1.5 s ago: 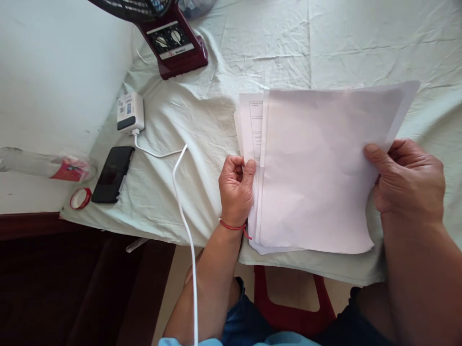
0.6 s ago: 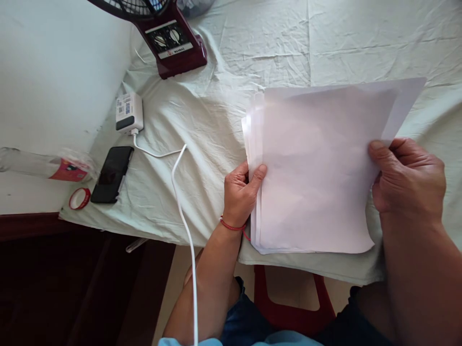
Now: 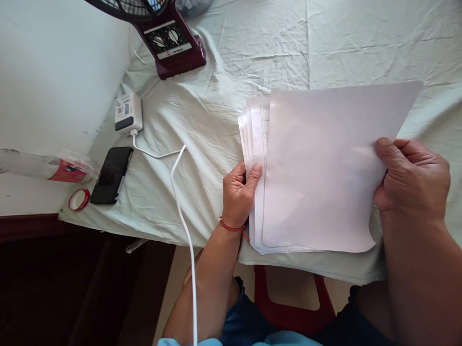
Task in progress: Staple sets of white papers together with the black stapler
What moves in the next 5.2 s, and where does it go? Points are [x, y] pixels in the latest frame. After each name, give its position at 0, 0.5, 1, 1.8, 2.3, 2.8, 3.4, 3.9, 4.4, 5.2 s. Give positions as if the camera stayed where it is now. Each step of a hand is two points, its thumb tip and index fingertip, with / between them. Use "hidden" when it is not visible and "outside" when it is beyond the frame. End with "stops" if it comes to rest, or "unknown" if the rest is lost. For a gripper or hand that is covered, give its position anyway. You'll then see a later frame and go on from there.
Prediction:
stack of white papers: [320, 170] [317, 175] [315, 176] [310, 178] [288, 160] [285, 151] [319, 104] [338, 141] [342, 126] [317, 161]
left hand: [263, 162]/[268, 164] [273, 169]/[269, 170] [272, 168]/[270, 168] [273, 168]/[270, 167] [244, 155]/[240, 153] [246, 149]/[239, 149] [218, 144]/[211, 139] [245, 164]/[237, 149] [254, 182]/[246, 165] [247, 176]/[252, 165]
right hand: [374, 141]/[381, 146] [367, 143]/[373, 147] [364, 144]/[369, 147] [360, 152]/[374, 139] [350, 149]/[341, 155] [316, 180]/[317, 179] [364, 161]/[369, 159] unknown

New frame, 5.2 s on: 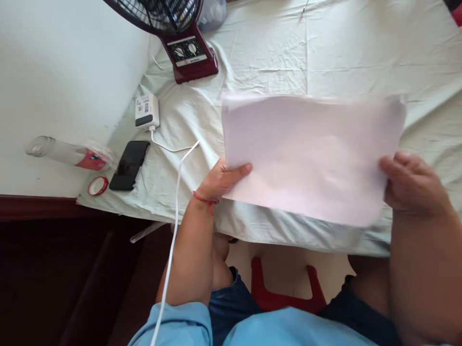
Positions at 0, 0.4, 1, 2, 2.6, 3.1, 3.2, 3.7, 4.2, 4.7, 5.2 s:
stack of white papers: [310, 156] [307, 234] [322, 232] [340, 231] [333, 223] [331, 210] [323, 199] [306, 187] [305, 187] [306, 188] [300, 195]
black stapler: hidden [276, 147] [276, 147] [276, 145] [275, 148] [273, 136] stops
left hand: [253, 165]/[256, 159] [272, 210]/[266, 218] [268, 172]/[268, 159] [259, 163]/[282, 148] [262, 169]/[281, 152] [257, 145]/[262, 148] [254, 141]/[263, 157] [268, 166]/[269, 173] [267, 163]/[267, 169] [274, 161]/[261, 175] [262, 173]/[252, 190]
right hand: [379, 153]/[365, 154] [364, 197]/[330, 178] [327, 181]/[329, 185] [344, 177]/[344, 180] [344, 171]/[344, 175] [347, 170]/[348, 170] [350, 164]/[352, 163] [344, 158]/[345, 157] [346, 163]/[352, 175] [344, 163]/[350, 178] [339, 159]/[345, 168]

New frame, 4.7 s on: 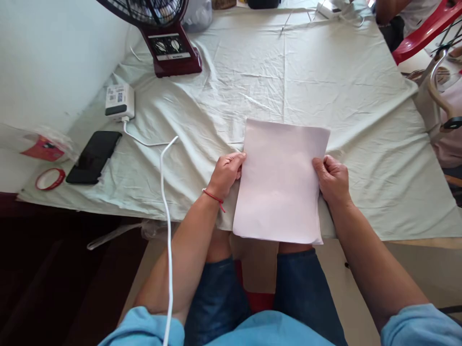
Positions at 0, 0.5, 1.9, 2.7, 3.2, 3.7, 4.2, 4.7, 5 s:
stack of white papers: [280, 181] [274, 186] [281, 197] [278, 196] [276, 197] [278, 198] [280, 198] [284, 195] [281, 198]
left hand: [251, 155]/[239, 169] [240, 165]/[230, 182] [242, 166]/[237, 177] [243, 163]/[227, 181] [239, 164]/[232, 179] [244, 161]/[241, 175] [250, 158]/[245, 160] [246, 157]/[242, 158] [248, 157]/[248, 158]
right hand: [311, 158]/[318, 172] [306, 155]/[313, 163] [303, 158]/[311, 156] [305, 153]/[312, 153] [306, 151]/[313, 150] [307, 151]/[315, 153] [308, 147]/[316, 152] [312, 146]/[318, 149] [310, 147]/[317, 148]

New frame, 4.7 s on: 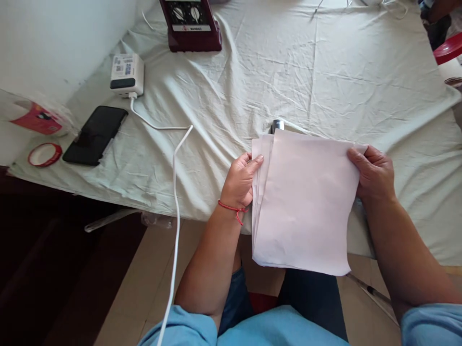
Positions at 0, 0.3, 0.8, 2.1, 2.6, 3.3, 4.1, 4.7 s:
stack of white papers: [305, 202] [302, 204] [305, 204] [305, 203] [303, 193] [309, 194] [311, 201] [309, 204]
left hand: [269, 154]/[262, 155] [274, 155]/[270, 156] [278, 155]/[278, 154] [281, 157]/[281, 162] [270, 148]/[269, 151] [276, 152]/[271, 156] unknown
right hand: [346, 151]/[348, 154] [343, 152]/[347, 153] [341, 151]/[344, 155] [340, 150]/[345, 156] [337, 156]/[341, 153] [342, 154]/[344, 151] [335, 159]/[338, 160] [334, 160]/[340, 165]

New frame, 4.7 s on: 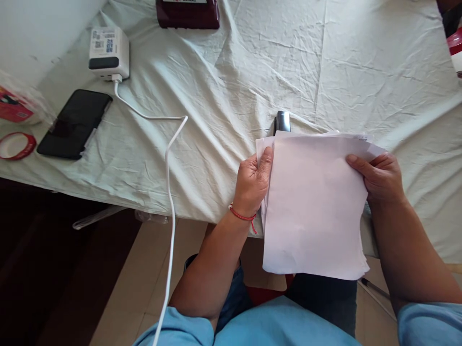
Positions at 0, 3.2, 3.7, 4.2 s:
stack of white papers: [315, 204] [317, 206] [317, 206] [315, 185]
right hand: [344, 158]/[349, 163] [375, 149]/[376, 160] [372, 149]/[372, 160] [385, 146]/[369, 144]

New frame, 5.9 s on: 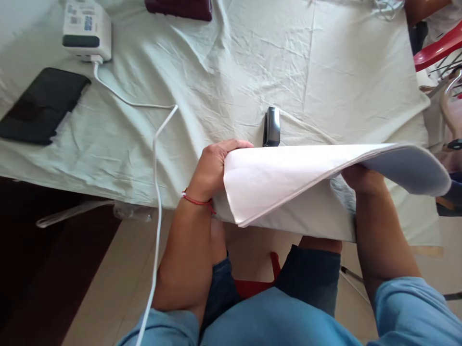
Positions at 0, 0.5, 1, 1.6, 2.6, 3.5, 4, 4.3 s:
stack of white papers: [318, 168] [306, 151] [319, 206] [323, 209] [335, 215] [338, 211] stops
left hand: [255, 160]/[256, 150] [244, 144]/[232, 161] [277, 159]/[278, 170] [248, 152]/[256, 144] [267, 144]/[281, 134] [264, 153]/[288, 135] [268, 150]/[290, 132] [264, 146]/[287, 133]

